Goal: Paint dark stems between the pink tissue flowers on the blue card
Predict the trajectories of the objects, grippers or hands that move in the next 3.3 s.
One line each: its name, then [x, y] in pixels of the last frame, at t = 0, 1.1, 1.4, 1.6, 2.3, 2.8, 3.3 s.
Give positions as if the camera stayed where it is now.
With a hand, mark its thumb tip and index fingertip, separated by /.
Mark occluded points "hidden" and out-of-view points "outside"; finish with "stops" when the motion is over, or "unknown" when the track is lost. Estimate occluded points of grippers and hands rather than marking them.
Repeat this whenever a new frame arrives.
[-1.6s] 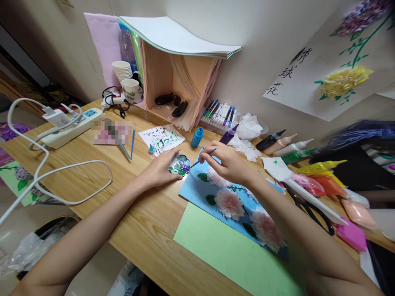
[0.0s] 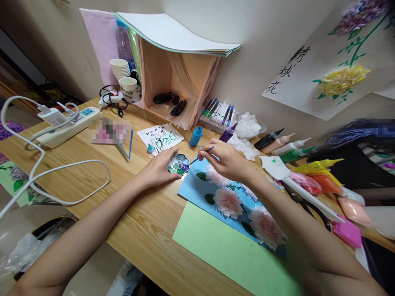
right hand: [200, 154]/[198, 162] [196, 151]/[196, 159] [196, 152]/[196, 160] [196, 152]/[197, 160] [200, 145]/[200, 156] [202, 144]/[207, 155] [207, 159]/[203, 164]

